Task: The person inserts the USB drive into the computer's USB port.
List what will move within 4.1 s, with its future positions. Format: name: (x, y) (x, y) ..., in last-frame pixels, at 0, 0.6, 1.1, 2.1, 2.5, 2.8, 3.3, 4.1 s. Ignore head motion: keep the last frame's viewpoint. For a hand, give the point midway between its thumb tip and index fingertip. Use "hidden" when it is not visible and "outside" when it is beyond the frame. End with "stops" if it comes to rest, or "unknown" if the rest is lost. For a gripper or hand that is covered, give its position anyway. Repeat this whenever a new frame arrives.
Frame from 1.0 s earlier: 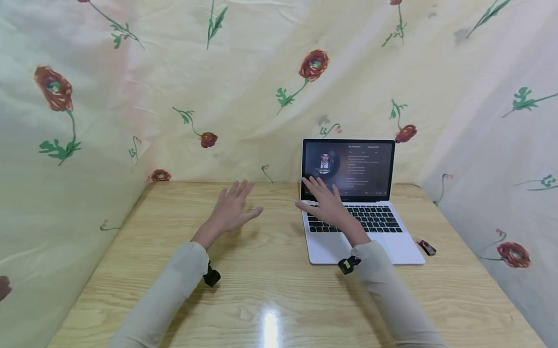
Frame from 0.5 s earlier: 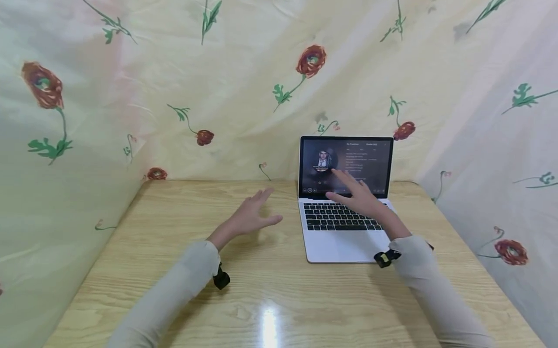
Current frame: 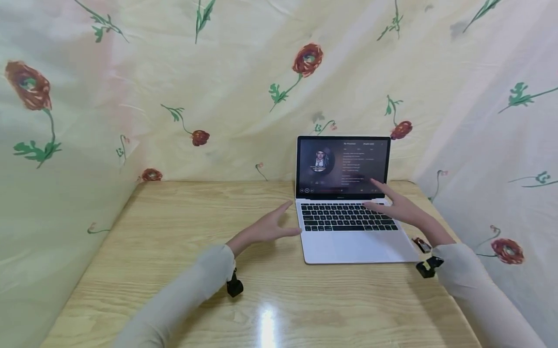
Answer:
open silver laptop: (348, 203) (348, 203) (348, 202) (348, 202) (347, 202) (343, 203) (329, 202) (302, 200)
left hand: (305, 214) (315, 222) (317, 225) unknown
right hand: (377, 192) (398, 213) (400, 220) (399, 224) (397, 224) (394, 225) (380, 225) (355, 224)

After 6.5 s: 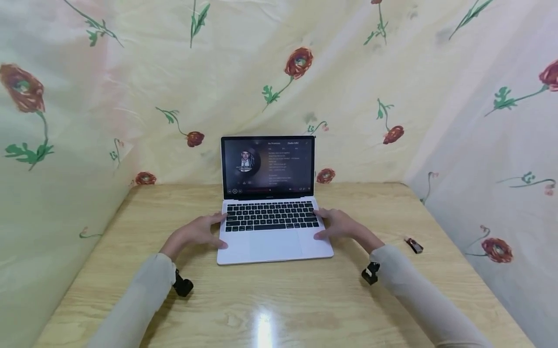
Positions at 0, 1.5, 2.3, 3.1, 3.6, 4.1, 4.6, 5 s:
open silver laptop: (270, 201) (258, 201) stops
left hand: (236, 229) (224, 229) unknown
right hand: (322, 224) (311, 225) (309, 225) (310, 224) (323, 213) (352, 211) (380, 215) (398, 221)

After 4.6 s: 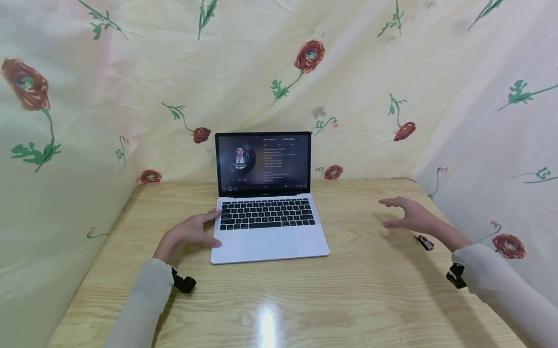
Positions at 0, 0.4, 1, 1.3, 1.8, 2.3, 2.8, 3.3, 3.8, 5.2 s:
small red and black USB drive: (425, 242) (425, 242) (425, 242) (425, 242) (422, 240) (423, 240) (421, 239) (420, 239) (420, 238) (416, 226)
right hand: (391, 213) (409, 219) (421, 231) (422, 234) (427, 240) (432, 243) (432, 242) (432, 242) (432, 242) (428, 230)

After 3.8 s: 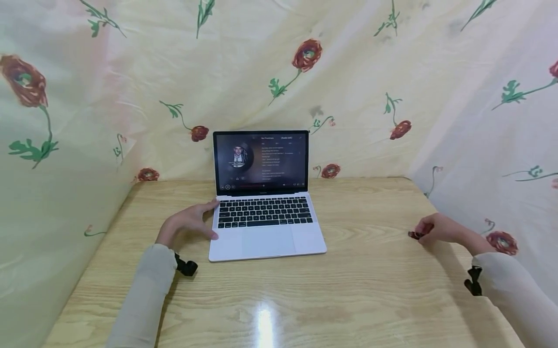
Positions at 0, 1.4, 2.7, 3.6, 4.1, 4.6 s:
small red and black USB drive: (416, 235) (412, 223) (398, 206) (384, 196) (373, 193) (359, 194)
right hand: (428, 239) (423, 227) (406, 207) (394, 198) (381, 195) (367, 195)

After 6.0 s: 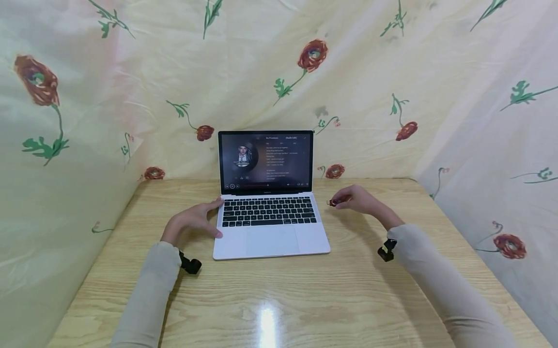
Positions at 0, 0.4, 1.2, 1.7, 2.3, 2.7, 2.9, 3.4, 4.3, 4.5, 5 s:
small red and black USB drive: (334, 203) (329, 204) (326, 204) stops
right hand: (343, 204) (338, 205) (335, 206) stops

